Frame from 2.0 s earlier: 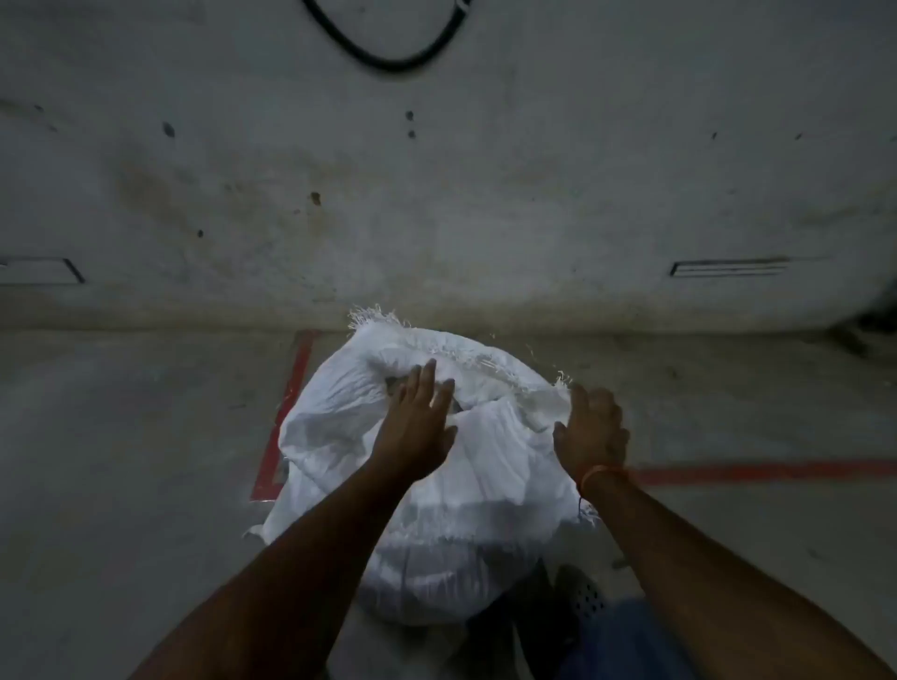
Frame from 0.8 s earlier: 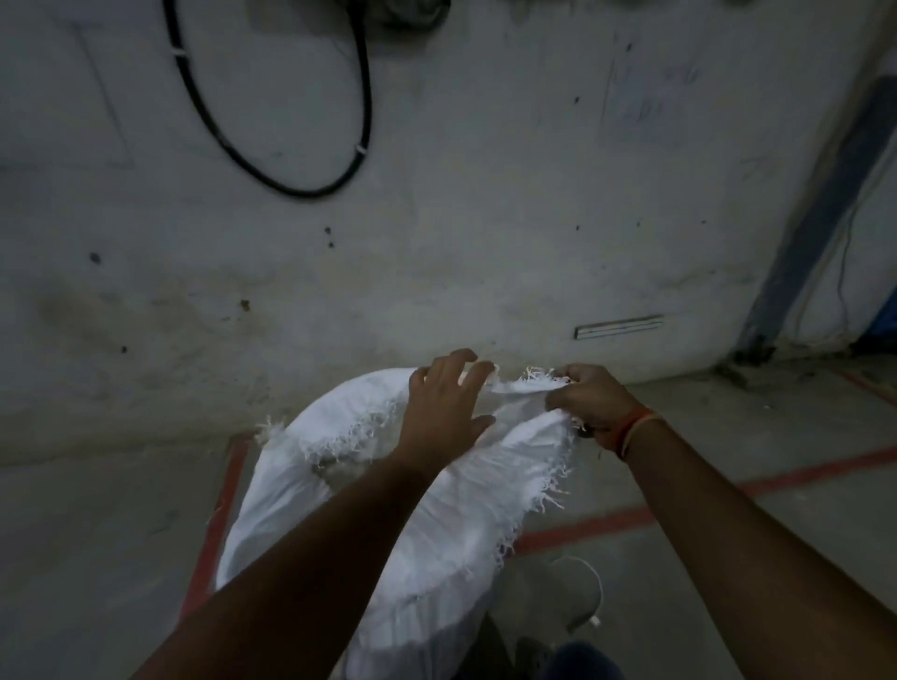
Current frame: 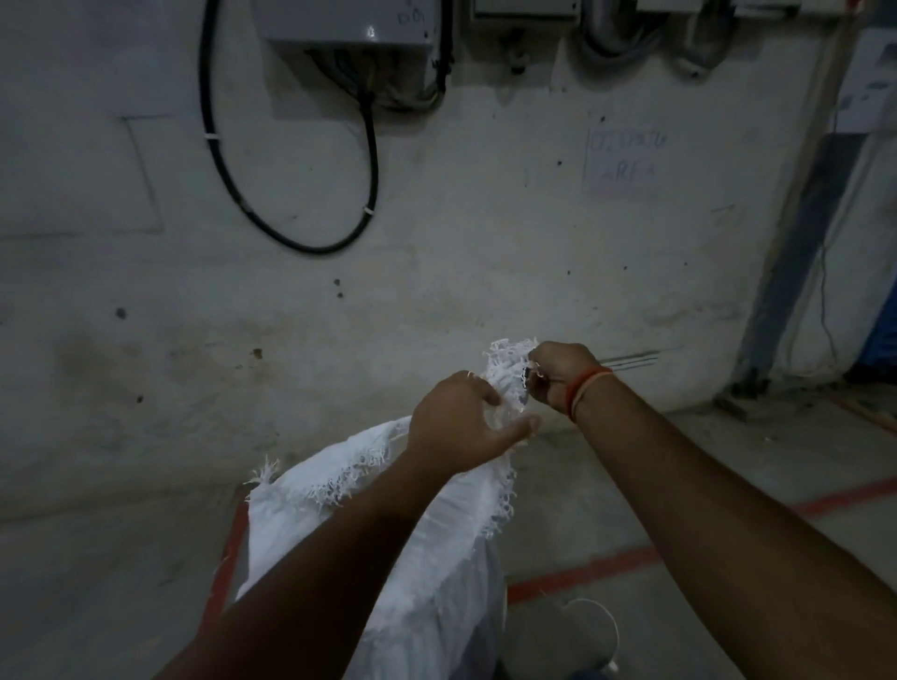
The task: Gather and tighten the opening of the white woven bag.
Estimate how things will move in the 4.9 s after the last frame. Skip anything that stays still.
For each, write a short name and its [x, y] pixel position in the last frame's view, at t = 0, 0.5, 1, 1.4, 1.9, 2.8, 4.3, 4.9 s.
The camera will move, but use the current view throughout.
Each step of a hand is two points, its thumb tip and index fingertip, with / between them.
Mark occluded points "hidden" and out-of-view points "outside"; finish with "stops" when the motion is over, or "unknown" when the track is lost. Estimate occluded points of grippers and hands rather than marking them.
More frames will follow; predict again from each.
white woven bag: [428, 547] [408, 537] [399, 538] [387, 578] [386, 549] [371, 522] [365, 563] [364, 561]
left hand: [533, 414]/[497, 403] [449, 372]/[431, 397] [461, 388]/[455, 377] [441, 483]/[409, 454] [377, 437]/[377, 429] [362, 403]/[370, 397] [272, 520]/[285, 522] [303, 479]/[314, 451]
right hand: [536, 368]/[533, 358] [505, 359]/[501, 353] [449, 392]/[453, 382] [447, 380]/[451, 376] [462, 386]/[462, 379] [360, 411]/[370, 415] [427, 409]/[426, 407] [437, 411]/[434, 409]

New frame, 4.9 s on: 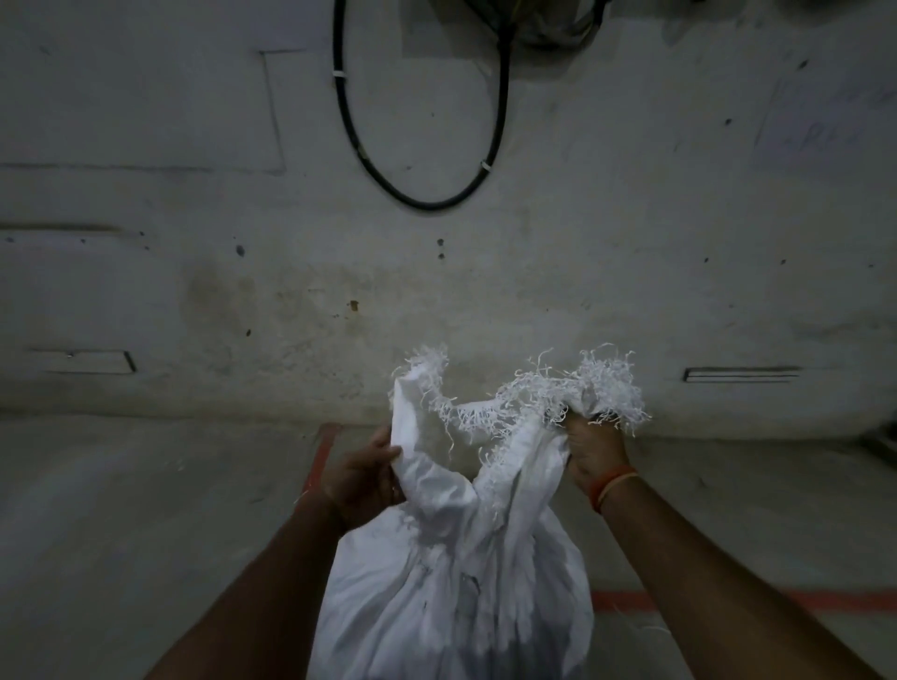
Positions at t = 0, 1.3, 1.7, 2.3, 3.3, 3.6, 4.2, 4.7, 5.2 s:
white woven bag: [462, 561] [450, 565] [454, 565] [484, 553] [457, 514] [454, 512] [459, 513] [463, 518] [477, 514]
right hand: [557, 407]/[555, 404] [594, 428]/[596, 431] [587, 426]/[596, 432] [588, 431]/[593, 428] [504, 411]/[513, 391] [499, 409]/[501, 399] [485, 391]/[493, 381] [475, 393]/[479, 387] [474, 364]/[485, 355]

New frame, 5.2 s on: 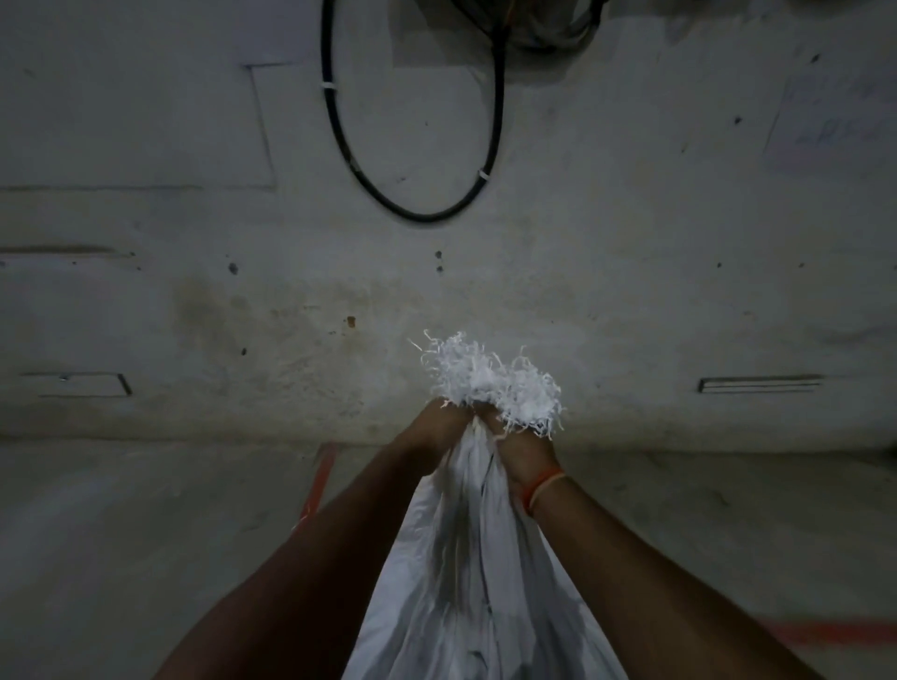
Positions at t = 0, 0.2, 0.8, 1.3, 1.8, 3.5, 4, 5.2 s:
white woven bag: [476, 568] [472, 570] [482, 580] [458, 619] [450, 618] [446, 624] [443, 616] [443, 635]
left hand: [476, 402]/[489, 404] [489, 444]/[478, 411] [479, 449]/[459, 428] [496, 448]/[496, 434] [495, 555]/[453, 491] [469, 521]/[472, 513] [494, 606]/[450, 536] [463, 558]/[444, 567]
right hand: [469, 394]/[483, 382] [486, 378]/[484, 379] [488, 427]/[492, 391] [447, 494]/[460, 470] [433, 465]/[435, 468] [450, 533]/[449, 531] [447, 561]/[455, 542] [474, 607]/[478, 565]

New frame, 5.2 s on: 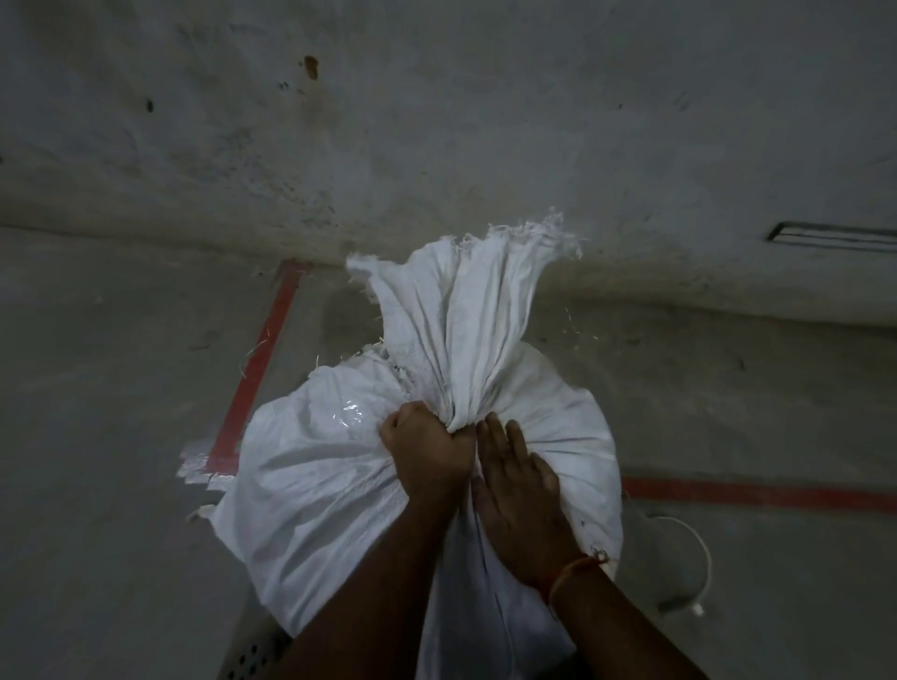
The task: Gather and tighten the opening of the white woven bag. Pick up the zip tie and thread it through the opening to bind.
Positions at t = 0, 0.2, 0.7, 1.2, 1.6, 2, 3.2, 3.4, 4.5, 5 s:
white woven bag: [428, 491] [427, 483] [428, 474] [423, 450] [423, 450] [423, 450] [423, 450] [423, 450] [463, 449] [450, 460]
white zip tie: [699, 543] [699, 543] [699, 543] [699, 543] [699, 543] [699, 543] [701, 449] [696, 391] [651, 372] [569, 385]
left hand: [468, 418]/[439, 425] [470, 409]/[439, 420] [488, 424]/[439, 389] [576, 453]/[527, 342] [842, 578]/[801, 391] [795, 603]/[778, 515] [740, 529]/[749, 552] [739, 481]/[749, 511] [475, 368]/[432, 367] unknown
right hand: [479, 480]/[488, 427] [470, 483]/[479, 428] [480, 480]/[485, 422] [595, 462]/[620, 372] [889, 549]/outside [847, 614]/[875, 548] [710, 598]/[708, 555] [803, 538]/[807, 543] [615, 452]/[614, 447] unknown

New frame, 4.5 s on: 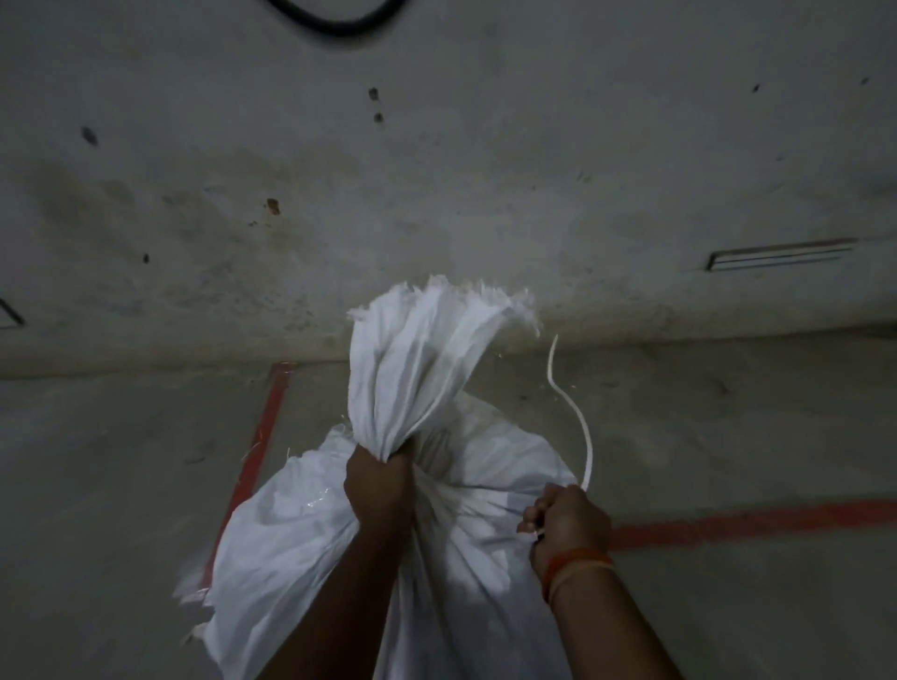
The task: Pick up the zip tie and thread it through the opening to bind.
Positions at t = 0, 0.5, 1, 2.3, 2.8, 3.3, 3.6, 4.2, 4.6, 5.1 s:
white woven bag: [428, 519] [410, 531] [390, 546] [385, 554] stops
white zip tie: [579, 415] [502, 440] [422, 466] [429, 540] [424, 535] [426, 533] [422, 536] [393, 544] [385, 537] [397, 516]

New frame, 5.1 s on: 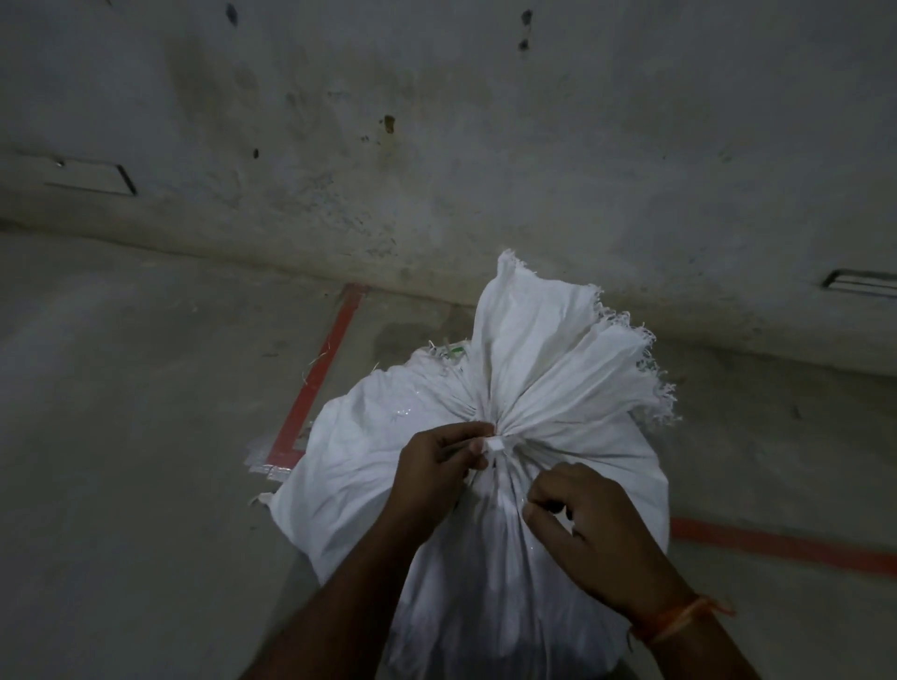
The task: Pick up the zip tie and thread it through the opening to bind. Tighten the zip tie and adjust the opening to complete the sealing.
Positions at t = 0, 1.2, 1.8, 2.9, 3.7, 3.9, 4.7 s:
white woven bag: [484, 484] [484, 484] [484, 484] [484, 484] [484, 484] [484, 484] [499, 423]
left hand: [478, 443]/[491, 432] [479, 447]/[502, 435] [473, 443]/[496, 428] [473, 434]/[494, 428] [473, 438]/[496, 430] [477, 439]/[498, 432] [559, 356]/[532, 290]
right hand: [526, 504]/[539, 521] [524, 477]/[536, 485] [492, 459]/[511, 473] [495, 462]/[496, 454] [496, 447]/[504, 428] [482, 448]/[505, 435] [533, 321]/[572, 288]

